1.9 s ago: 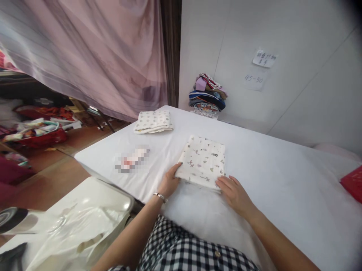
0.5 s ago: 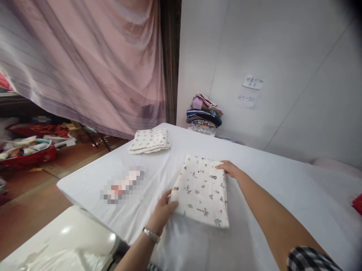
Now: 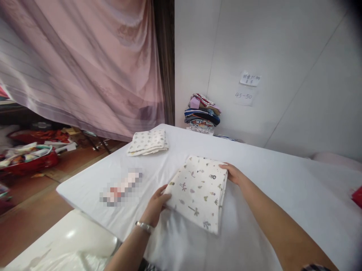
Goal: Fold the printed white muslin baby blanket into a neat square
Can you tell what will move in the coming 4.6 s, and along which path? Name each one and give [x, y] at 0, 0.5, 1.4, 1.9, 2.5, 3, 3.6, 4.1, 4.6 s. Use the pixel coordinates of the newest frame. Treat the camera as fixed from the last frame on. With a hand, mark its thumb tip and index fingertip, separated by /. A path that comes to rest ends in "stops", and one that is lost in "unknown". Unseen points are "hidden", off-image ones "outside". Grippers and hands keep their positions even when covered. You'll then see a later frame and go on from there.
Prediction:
printed white muslin baby blanket: [198, 191] [207, 189] [204, 190] [200, 189] [204, 190] [206, 193] stops
left hand: [171, 194]/[169, 186] [185, 163]/[181, 163] [184, 186]/[178, 176] [229, 212]/[232, 202] [231, 217]/[237, 208] [234, 223]/[239, 213] [191, 207]/[199, 196] [169, 207]/[180, 193] [175, 212]/[176, 197]
right hand: [219, 167]/[217, 164] [242, 203]/[244, 193] [242, 203]/[240, 196] [245, 210]/[240, 203] [238, 223]/[234, 218] [242, 217]/[237, 217] [239, 220]/[234, 218] [236, 222]/[232, 219] [236, 219]/[241, 205]

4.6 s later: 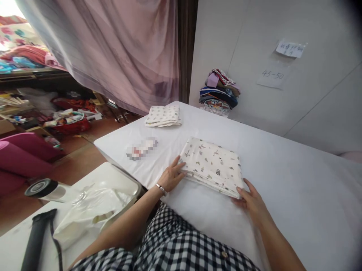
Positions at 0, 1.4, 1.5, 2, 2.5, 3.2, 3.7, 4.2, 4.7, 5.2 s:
printed white muslin baby blanket: [212, 166] [210, 171] [209, 169] [209, 170] [210, 170] [220, 155] [229, 158] stops
left hand: [183, 173]/[185, 163] [182, 174]/[178, 161] [181, 175]/[177, 160] [180, 176]/[178, 160] [181, 175]/[176, 160] [193, 138]/[189, 135] unknown
right hand: [236, 187]/[243, 179] [238, 183]/[245, 168] [227, 175]/[231, 160] [223, 162]/[229, 153] [239, 161]/[242, 159] [250, 157]/[243, 155] [252, 170]/[255, 167] [221, 162]/[220, 156] [211, 150]/[208, 149] [211, 149]/[208, 150]

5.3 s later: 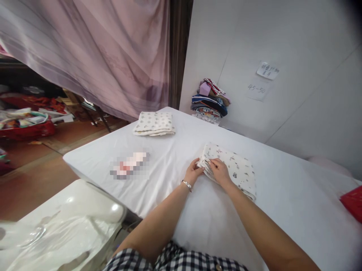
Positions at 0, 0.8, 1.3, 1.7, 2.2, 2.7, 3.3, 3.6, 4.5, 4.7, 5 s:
left hand: [205, 168]/[200, 160] [203, 167]/[200, 161] [204, 166]/[200, 161] [202, 168]/[200, 161] [199, 168]/[199, 167] [198, 167]/[198, 165] [199, 164]/[199, 162] [199, 167]/[198, 161] [198, 162]/[195, 154] [194, 159]/[193, 154] [200, 166]/[196, 164]
right hand: [210, 163]/[206, 163] [206, 167]/[204, 163] [214, 160]/[213, 161] [211, 162]/[211, 162] [212, 161]/[212, 161] [207, 165]/[205, 164] [204, 170]/[203, 163] [213, 161]/[212, 159] [203, 169]/[204, 158] [211, 160]/[213, 154] [215, 156]/[217, 152]

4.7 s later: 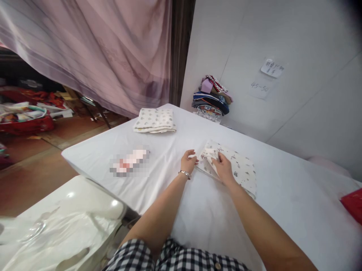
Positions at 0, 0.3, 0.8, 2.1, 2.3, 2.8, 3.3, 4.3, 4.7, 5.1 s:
printed white muslin baby blanket: [230, 167] [231, 168] [230, 168] [228, 170] [227, 173] [230, 171] [229, 173] [225, 173] [225, 173] [220, 169]
left hand: [195, 157]/[194, 152] [200, 164]/[197, 163] [203, 163]/[198, 162] [205, 166]/[197, 153] [207, 168]/[201, 154] [208, 170]/[203, 155] [209, 171]/[205, 155] [211, 173]/[207, 156] [208, 171]/[204, 155] [204, 169]/[197, 155]
right hand: [213, 159]/[214, 153] [217, 154]/[218, 151] [210, 161]/[212, 155] [218, 156]/[212, 152] [218, 148]/[209, 144] [219, 145]/[212, 148] [208, 149]/[207, 144] [208, 149]/[208, 146] [208, 142]/[209, 138] [207, 138]/[208, 137]

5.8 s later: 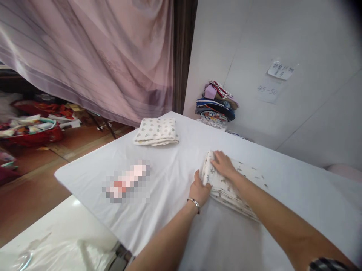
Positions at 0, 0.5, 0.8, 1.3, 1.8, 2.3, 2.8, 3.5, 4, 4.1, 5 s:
printed white muslin baby blanket: [233, 183] [236, 180] [234, 179] [225, 180] [226, 184] [228, 185] [229, 185] [229, 184] [228, 185] [227, 186] [222, 179]
left hand: [207, 184]/[197, 171] [206, 181]/[196, 169] [205, 180]/[195, 168] [198, 172]/[186, 162] [195, 171]/[181, 159] [238, 219]/[243, 211] [240, 215]/[245, 210] [243, 215]/[247, 213] [240, 231]/[250, 214] [245, 231]/[251, 213] [247, 220]/[244, 211]
right hand: [213, 157]/[215, 150] [205, 165]/[208, 157] [215, 173]/[216, 163] [278, 207]/[273, 202] [257, 219]/[254, 220] [260, 222]/[253, 214] [260, 227]/[252, 214] [244, 221]/[252, 201] [261, 222]/[260, 202] [266, 212]/[262, 198] [255, 183]/[250, 175]

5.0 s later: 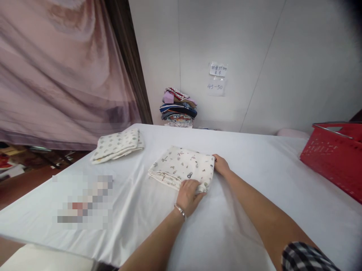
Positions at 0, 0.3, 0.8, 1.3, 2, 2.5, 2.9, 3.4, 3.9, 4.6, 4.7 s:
left hand: [202, 191]/[200, 185] [205, 199]/[205, 185] [201, 196]/[204, 190] [200, 197]/[204, 191] [202, 197]/[205, 190] [192, 196]/[200, 189] [185, 171]/[182, 163] [179, 172]/[170, 164] [174, 165]/[166, 158] stops
right hand: [213, 162]/[210, 157] [212, 160]/[209, 158] [213, 159]/[209, 157] [214, 161]/[209, 155] [218, 163]/[213, 157] [192, 179]/[193, 171] [191, 182]/[194, 170] [182, 183]/[185, 170] [177, 194]/[181, 176] [195, 166]/[200, 158] [196, 165]/[200, 159]

